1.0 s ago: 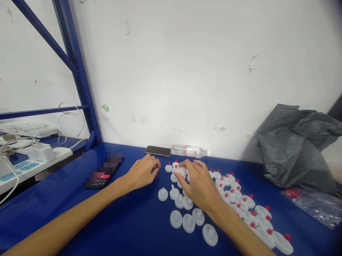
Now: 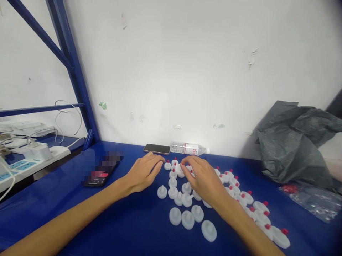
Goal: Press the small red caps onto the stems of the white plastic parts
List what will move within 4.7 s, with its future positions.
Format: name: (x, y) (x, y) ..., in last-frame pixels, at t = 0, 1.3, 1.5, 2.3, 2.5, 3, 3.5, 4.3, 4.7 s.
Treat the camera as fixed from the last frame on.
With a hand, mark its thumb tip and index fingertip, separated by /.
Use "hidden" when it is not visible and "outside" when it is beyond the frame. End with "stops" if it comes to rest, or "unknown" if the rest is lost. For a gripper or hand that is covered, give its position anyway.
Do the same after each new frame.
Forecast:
white plastic part with stem: (189, 171) (178, 169) (190, 163) (183, 174) hidden hidden hidden hidden hidden
white plastic part with stem: hidden hidden hidden hidden hidden (175, 171) (175, 176) (191, 164) (187, 175)
left hand: (161, 163)/(165, 164) (162, 163)/(156, 179) (161, 163)/(153, 172) (160, 169)/(159, 174) (160, 168)/(159, 174) (162, 165)/(165, 166) (168, 178)/(167, 178) (167, 168)/(161, 176) (164, 178)/(167, 179)
right hand: (183, 166)/(182, 167) (178, 171)/(174, 162) (187, 163)/(186, 159) (178, 173)/(176, 173) (175, 179)/(169, 177) (173, 180)/(169, 168) (176, 181)/(167, 170) (189, 163)/(184, 159) (179, 170)/(175, 171)

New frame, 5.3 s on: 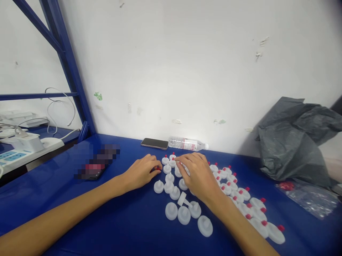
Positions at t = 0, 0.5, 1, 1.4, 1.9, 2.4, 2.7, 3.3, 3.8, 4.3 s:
white plastic part with stem: (178, 171) (178, 171) (174, 169) (172, 171) (185, 162) (186, 168) hidden hidden hidden hidden
white plastic part with stem: hidden hidden hidden hidden hidden hidden hidden (184, 164) (172, 169) (194, 150)
left hand: (160, 171)/(161, 171) (161, 165)/(161, 169) (167, 172)/(166, 170) (167, 170)/(162, 178) (159, 162)/(161, 167) (160, 168)/(162, 169) (160, 169)/(162, 171) (157, 168)/(160, 169) (165, 171)/(162, 175) (153, 148)/(145, 161)
right hand: (179, 163)/(174, 162) (177, 167)/(174, 165) (174, 173)/(169, 167) (169, 176)/(166, 166) (181, 160)/(180, 159) (180, 165)/(179, 168) (179, 165)/(177, 159) (178, 162)/(176, 155) (171, 174)/(165, 165) (193, 152)/(191, 145)

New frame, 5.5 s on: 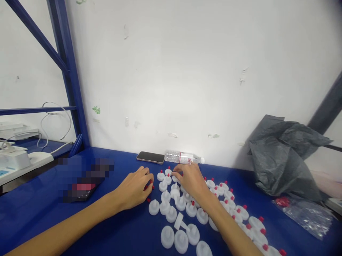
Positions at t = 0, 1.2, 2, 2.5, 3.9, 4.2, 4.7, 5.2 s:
white plastic part with stem: hidden (169, 185) (189, 164) (183, 172) hidden hidden (182, 178) (182, 178)
white plastic part with stem: hidden hidden hidden hidden (168, 180) (165, 186) (194, 165) (191, 171)
left hand: (150, 183)/(151, 187) (160, 194)/(163, 194) (151, 165)/(147, 176) (153, 182)/(156, 184) (160, 181)/(158, 182) (160, 183)/(156, 191) (156, 176)/(156, 181) (153, 179)/(159, 179)
right hand: (174, 170)/(173, 172) (158, 195)/(159, 176) (186, 163)/(186, 164) (186, 171)/(182, 172) (171, 184)/(164, 185) (164, 192)/(162, 192) (193, 163)/(188, 162) (194, 169)/(189, 171)

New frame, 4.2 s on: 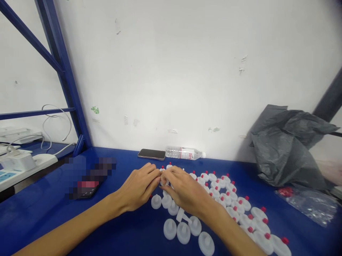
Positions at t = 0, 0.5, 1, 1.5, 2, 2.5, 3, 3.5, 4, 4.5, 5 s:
white plastic part with stem: (165, 181) (194, 159) (191, 166) (191, 170) (191, 170) (191, 170) (191, 170) (191, 170) (191, 170) hidden hidden
white plastic part with stem: hidden hidden hidden hidden (175, 175) (162, 170) (167, 175) (196, 158) (196, 170) hidden hidden
small red cap: hidden hidden hidden hidden hidden (155, 166) (160, 173) hidden hidden hidden hidden
left hand: (160, 178)/(157, 186) (157, 172)/(157, 176) (154, 175)/(160, 174) (152, 176)/(156, 179) (162, 180)/(166, 171) (163, 172)/(159, 166) (162, 176)/(157, 183) (154, 165)/(148, 173) (153, 175)/(156, 176) (153, 173)/(155, 177) (153, 170)/(155, 174)
right hand: (164, 186)/(162, 187) (193, 158)/(188, 156) (194, 163)/(190, 165) (193, 172)/(190, 164) (174, 173)/(170, 168) (163, 184)/(161, 166) (161, 180)/(163, 175) (192, 156)/(193, 157) (193, 171)/(191, 173) (178, 165)/(178, 168) (170, 176)/(165, 173)

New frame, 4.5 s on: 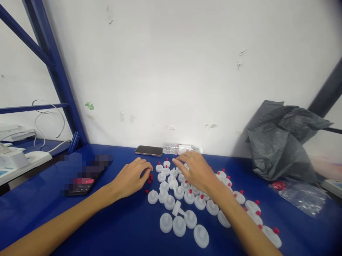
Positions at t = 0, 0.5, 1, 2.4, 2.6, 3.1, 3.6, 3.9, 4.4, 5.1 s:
white plastic part with stem: (167, 164) (167, 164) (162, 174) (167, 163) (166, 166) (166, 166) (166, 166) (161, 165) (153, 163) (165, 152)
left hand: (150, 169)/(152, 173) (149, 167)/(152, 170) (156, 176)/(153, 176) (146, 169)/(150, 169) (146, 169)/(151, 169) (145, 170)/(150, 171) (145, 171)/(148, 174) (145, 168)/(147, 172) (149, 164)/(149, 167) (141, 155)/(138, 166)
right hand: (175, 161)/(175, 164) (166, 172)/(161, 169) (162, 176)/(156, 174) (171, 164)/(167, 163) (169, 167)/(165, 170) (171, 168)/(166, 176) (165, 166)/(162, 164) (161, 164)/(161, 166) (156, 169)/(152, 173) (167, 155)/(161, 147)

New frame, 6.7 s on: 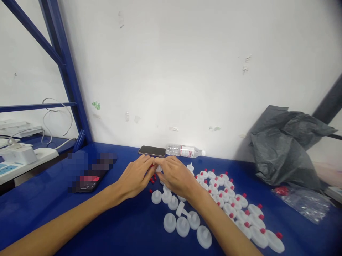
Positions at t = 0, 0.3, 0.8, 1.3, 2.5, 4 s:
white plastic part with stem: (159, 169) (173, 152) (199, 166) hidden (203, 168) hidden
white plastic part with stem: hidden hidden hidden (185, 180) (170, 183) (203, 176)
left hand: (154, 166)/(155, 171) (149, 157)/(145, 171) (149, 167)/(151, 171) (149, 171)/(150, 175) (163, 183)/(160, 188) (150, 170)/(153, 170)
right hand: (160, 171)/(150, 164) (175, 157)/(167, 148) (198, 159)/(200, 161) (187, 172)/(186, 174) (158, 197)/(161, 166) (194, 174)/(197, 178)

